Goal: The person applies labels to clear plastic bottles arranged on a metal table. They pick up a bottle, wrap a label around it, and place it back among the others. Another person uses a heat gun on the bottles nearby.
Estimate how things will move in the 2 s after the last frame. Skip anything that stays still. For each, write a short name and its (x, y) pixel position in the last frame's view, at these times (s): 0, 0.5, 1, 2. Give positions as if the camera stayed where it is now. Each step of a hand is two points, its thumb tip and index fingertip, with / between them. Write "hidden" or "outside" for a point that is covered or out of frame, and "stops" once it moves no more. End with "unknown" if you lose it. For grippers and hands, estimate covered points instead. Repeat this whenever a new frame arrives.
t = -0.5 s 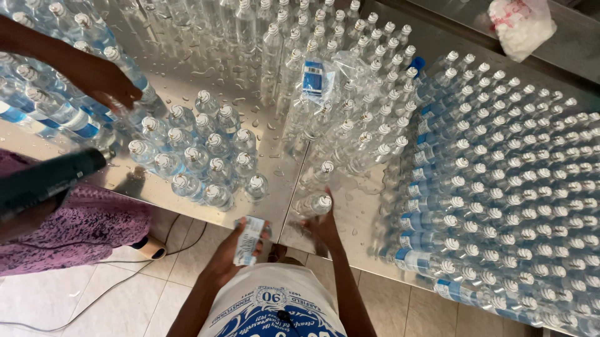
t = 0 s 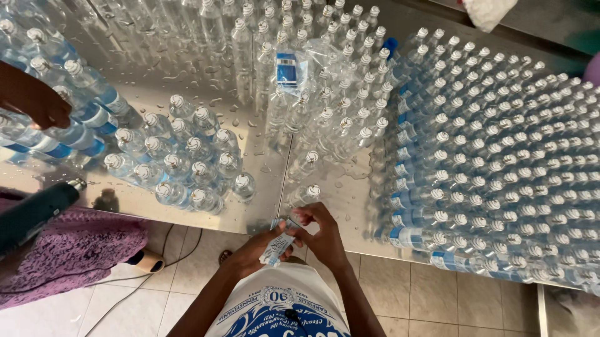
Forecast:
stack of blue and white labels: (277, 247) (270, 248) (265, 236) (259, 236)
single blue and white sleeve label: hidden (289, 224) (306, 191) (300, 197)
left hand: (285, 219)/(298, 234) (275, 214)/(295, 232) (264, 213)/(288, 223) (257, 211)/(280, 227)
right hand: (287, 232)/(294, 209) (302, 218)/(302, 211) (318, 198)/(321, 191) (288, 202)/(310, 188)

